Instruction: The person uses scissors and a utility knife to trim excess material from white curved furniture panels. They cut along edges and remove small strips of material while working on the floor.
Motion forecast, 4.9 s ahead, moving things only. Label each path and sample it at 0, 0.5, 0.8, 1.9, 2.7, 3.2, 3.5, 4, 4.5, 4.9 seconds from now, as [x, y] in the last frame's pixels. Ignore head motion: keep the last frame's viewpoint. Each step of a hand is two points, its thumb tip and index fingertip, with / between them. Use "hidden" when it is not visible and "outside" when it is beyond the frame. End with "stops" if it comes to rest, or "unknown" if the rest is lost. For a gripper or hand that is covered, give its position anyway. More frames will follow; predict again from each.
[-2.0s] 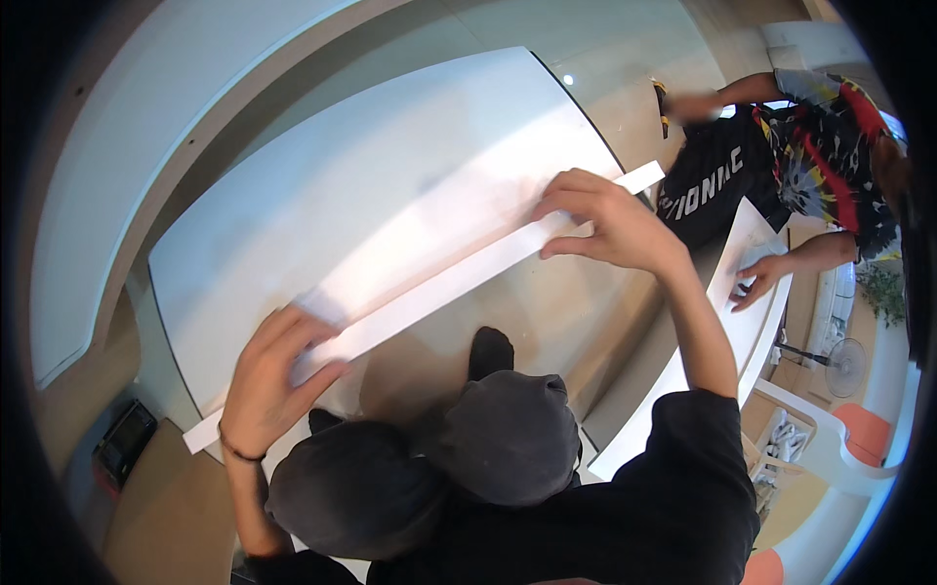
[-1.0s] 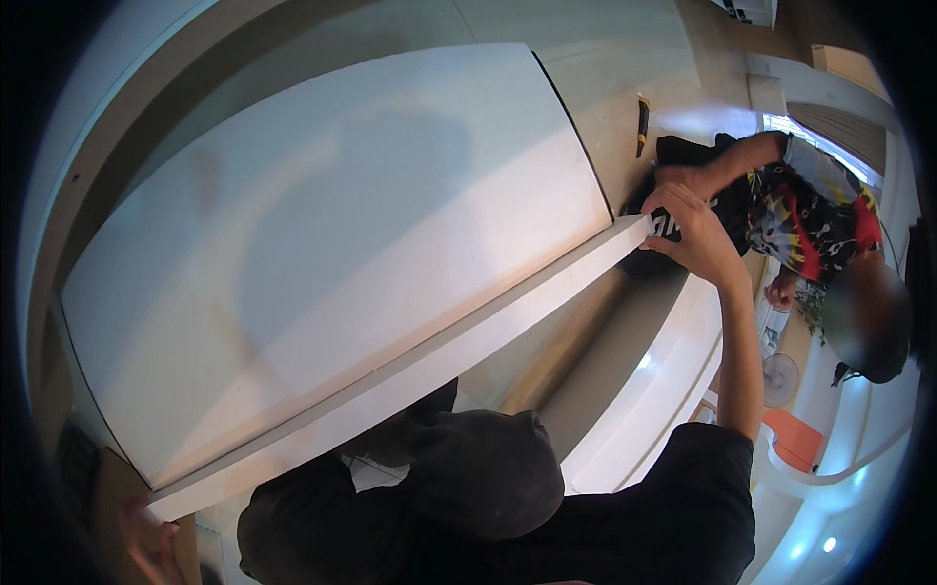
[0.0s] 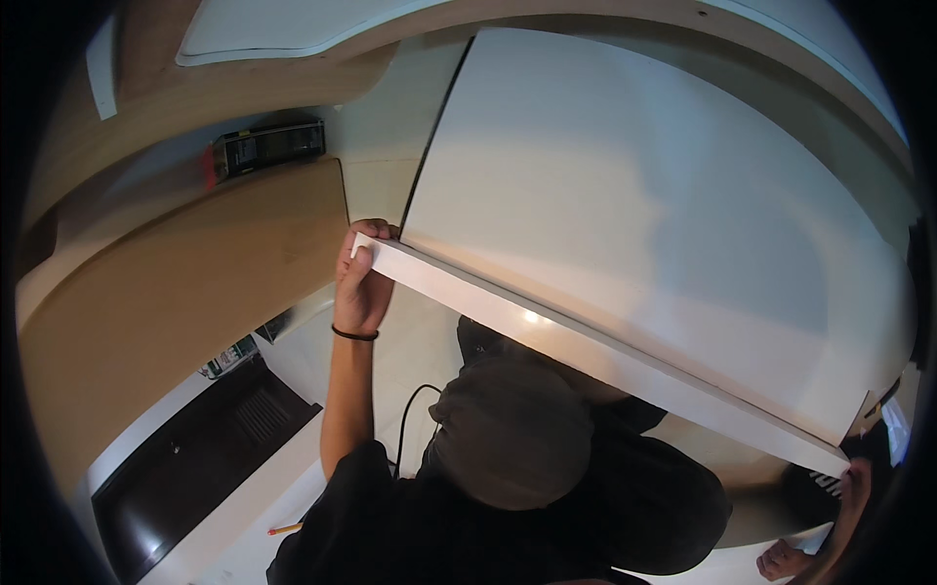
left hand: [358, 252]/[369, 233] [335, 237]/[352, 234] [327, 215]/[349, 214] [414, 234]/[414, 236] [406, 262]/[396, 271] [339, 517]/[359, 503] [352, 450]/[370, 431] outside outside outside
right hand: [845, 481]/[851, 471] [846, 478]/[843, 463] [853, 475]/[839, 461] [835, 481]/[846, 476] outside outside outside [364, 546]/[367, 541] [382, 546]/[384, 538] outside

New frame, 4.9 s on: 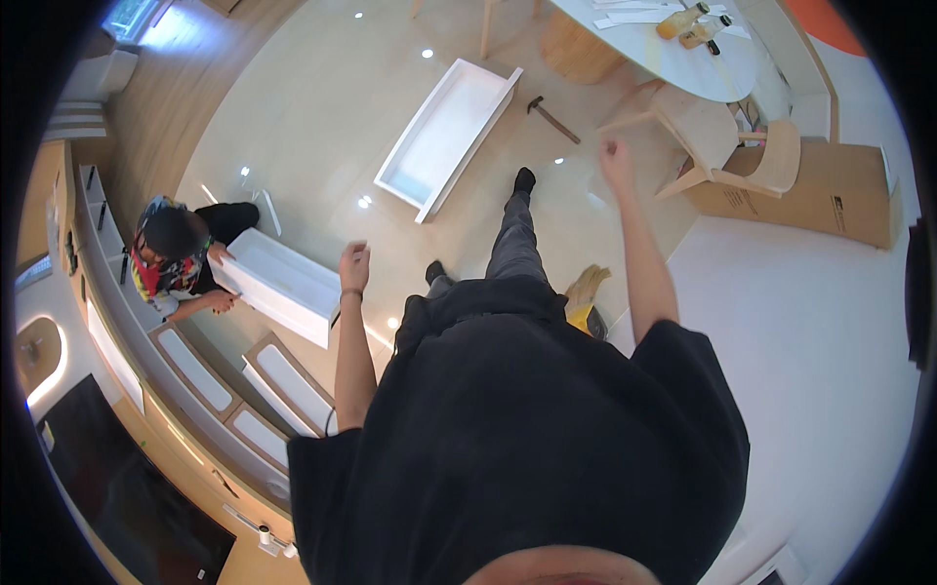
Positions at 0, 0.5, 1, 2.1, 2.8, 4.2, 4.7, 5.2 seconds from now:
yellow-handled scissors: hidden outside outside [471, 258] [359, 441] [342, 443] stops
left hand: [366, 249]/[363, 244] [449, 324]/[448, 329] [479, 310]/[480, 316] [510, 357]/[521, 352] [447, 438]/[455, 437] [332, 443]/[332, 440] stops
right hand: [599, 144]/[604, 141] outside [571, 8]/[587, 4] [471, 261]/[464, 253] [362, 441]/[357, 442] [345, 449]/[349, 442] stops

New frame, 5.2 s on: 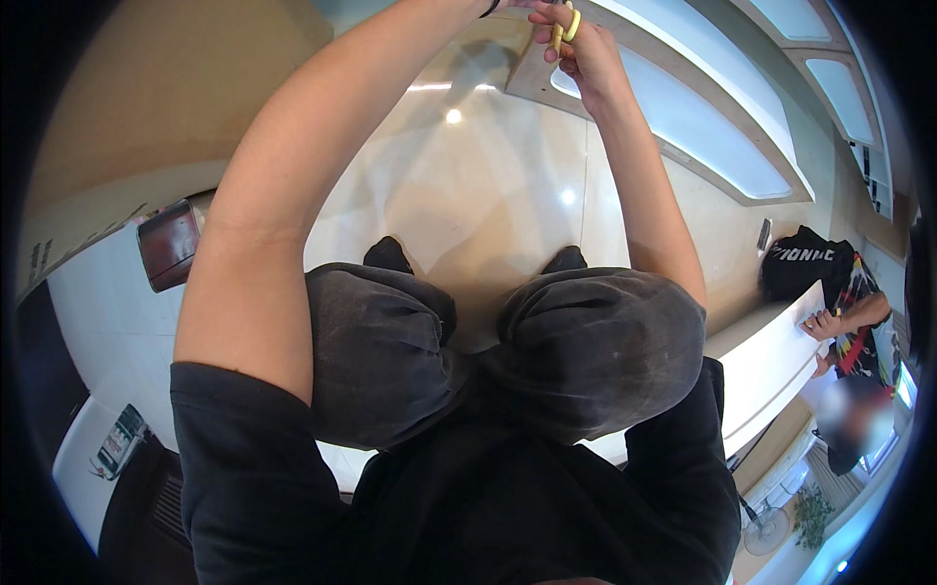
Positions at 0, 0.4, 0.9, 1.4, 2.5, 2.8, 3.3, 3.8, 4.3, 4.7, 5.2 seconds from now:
yellow-handled scissors: [564, 25] [561, 25] [552, 44] [549, 42] [556, 26] [561, 13] [560, 7] [558, 5] outside [552, 39] [559, 208]
right hand: [546, 9]/[533, 26] [541, 13]/[527, 25] [533, 7]/[525, 24] [531, 6]/[518, 21] outside/[530, 18] [533, 5]/[533, 20] outside/[529, 13] [531, 1]/[530, 14] outside/[526, 1] [520, 39]/[526, 58] [548, 216]/[580, 206]

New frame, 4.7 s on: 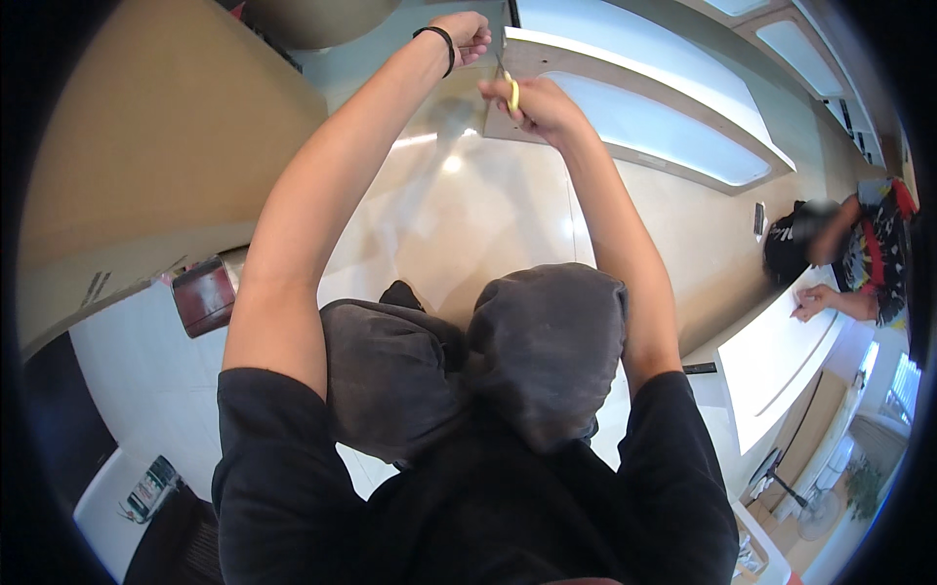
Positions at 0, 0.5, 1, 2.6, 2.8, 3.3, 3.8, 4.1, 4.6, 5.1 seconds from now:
yellow-handled scissors: [509, 83] [539, 238] [606, 331] [723, 236] [727, 234] [737, 176] [728, 156] [738, 159] [747, 168] [747, 175]
left hand: [489, 32]/[487, 32] [493, 32]/[485, 37] [334, 316]/[334, 308] [775, 162]/[765, 162] [774, 162]/[765, 164] [785, 155]/[778, 153] stops
right hand: [481, 90]/[491, 105] [542, 245]/[570, 231] [616, 322]/[639, 327] [779, 221]/[771, 234] [778, 217]/[769, 229] [787, 177]/[775, 189] [786, 183]/[779, 191] [787, 182]/[784, 197] [792, 188]/[791, 205] [792, 192]/[793, 203]

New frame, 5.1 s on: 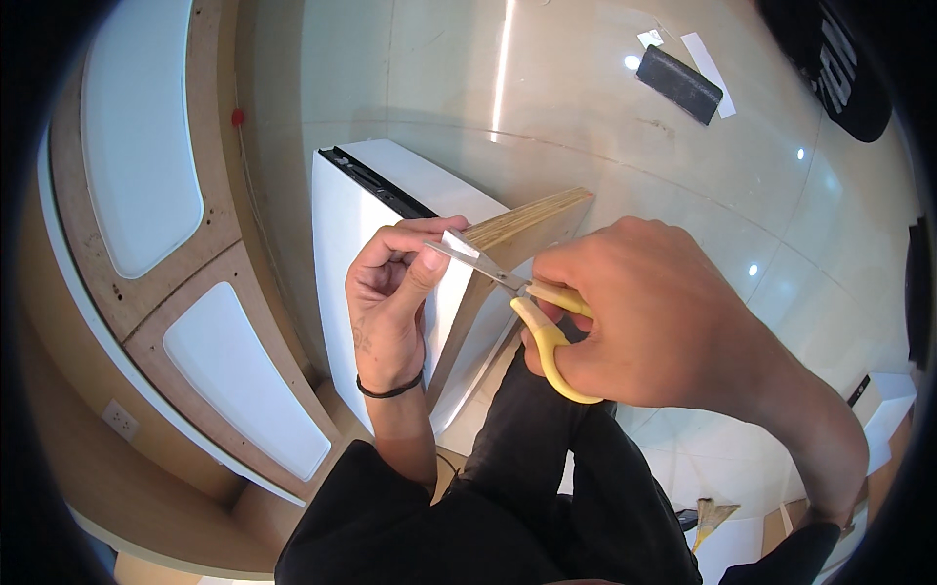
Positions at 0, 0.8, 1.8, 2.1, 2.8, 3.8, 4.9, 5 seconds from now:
yellow-handled scissors: [524, 295] [527, 289] [527, 266] [603, 237] [609, 342] [712, 227] stops
left hand: [439, 251]/[436, 250] [441, 255]/[438, 249] [447, 253]/[438, 250] [449, 247]/[440, 225] [604, 401]/[603, 362] [643, 205]/[640, 202] outside outside
right hand: [553, 338]/[600, 321] [555, 339]/[599, 316] [532, 322]/[583, 300] [575, 303]/[633, 264] [596, 384]/[625, 358] [635, 456]/[647, 456] outside/[606, 579] [658, 580]/[654, 576]

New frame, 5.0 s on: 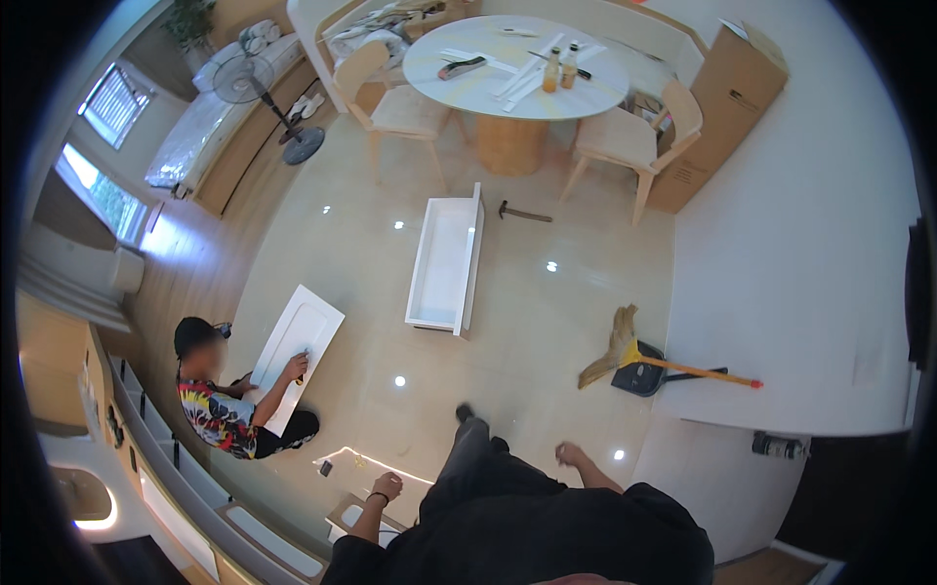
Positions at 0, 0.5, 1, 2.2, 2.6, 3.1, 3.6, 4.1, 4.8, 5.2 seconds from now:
yellow utility knife: hidden hidden outside outside outside outside outside outside outside [372, 573]
left hand: [401, 482]/[399, 483] [427, 385]/[423, 385] [542, 437]/[545, 437] [543, 524]/[542, 524] outside outside outside outside [453, 578]/[460, 568] [414, 551]/[417, 539]
right hand: [555, 454]/[555, 457] [557, 324]/[556, 325] [485, 235]/[476, 238] [388, 484]/[388, 484] [375, 496]/[375, 495] [462, 519]/[461, 511] outside outside [401, 577]/[396, 576] outside/[372, 582]

